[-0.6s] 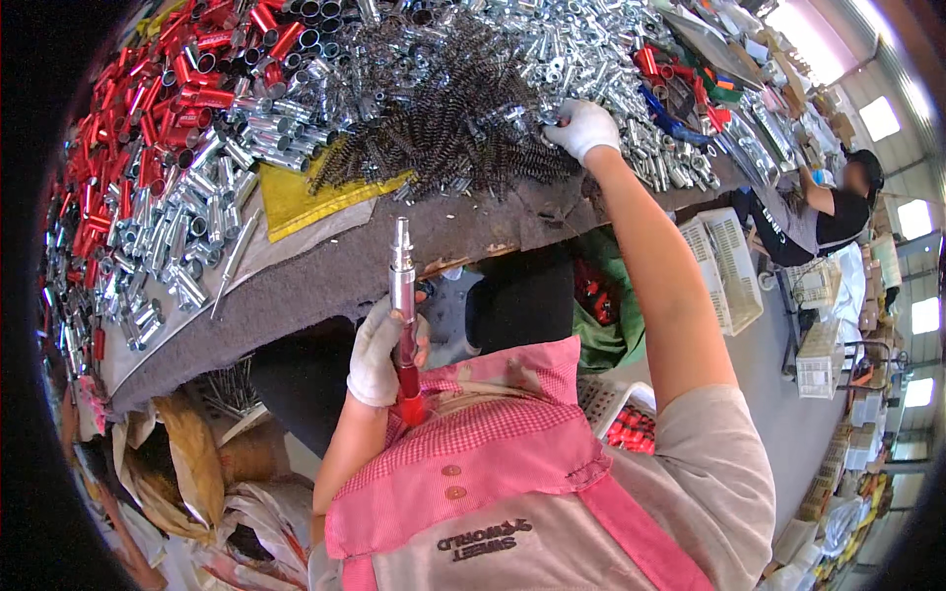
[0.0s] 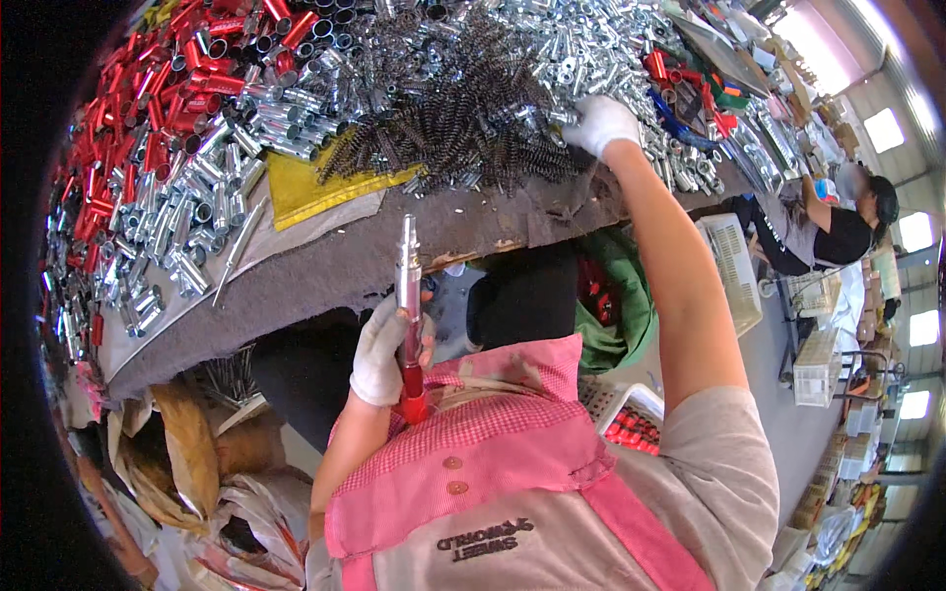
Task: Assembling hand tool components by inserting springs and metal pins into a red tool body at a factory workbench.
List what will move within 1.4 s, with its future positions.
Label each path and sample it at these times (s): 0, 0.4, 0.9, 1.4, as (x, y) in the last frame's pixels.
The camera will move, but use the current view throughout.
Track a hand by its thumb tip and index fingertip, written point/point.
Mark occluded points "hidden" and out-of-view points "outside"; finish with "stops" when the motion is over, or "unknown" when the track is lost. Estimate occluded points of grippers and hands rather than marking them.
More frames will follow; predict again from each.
red-handled tool with silver barrel: (409, 313) (404, 313) (413, 349) (401, 368)
small silver metal part: hidden (611, 88) (570, 161) (489, 308)
left hand: (401, 307)/(426, 295) (400, 309)/(422, 294) (429, 348)/(444, 326) (442, 367)/(442, 336)
right hand: (569, 133)/(580, 120) (599, 108)/(609, 86) (502, 297)/(473, 293) (488, 319)/(445, 253)

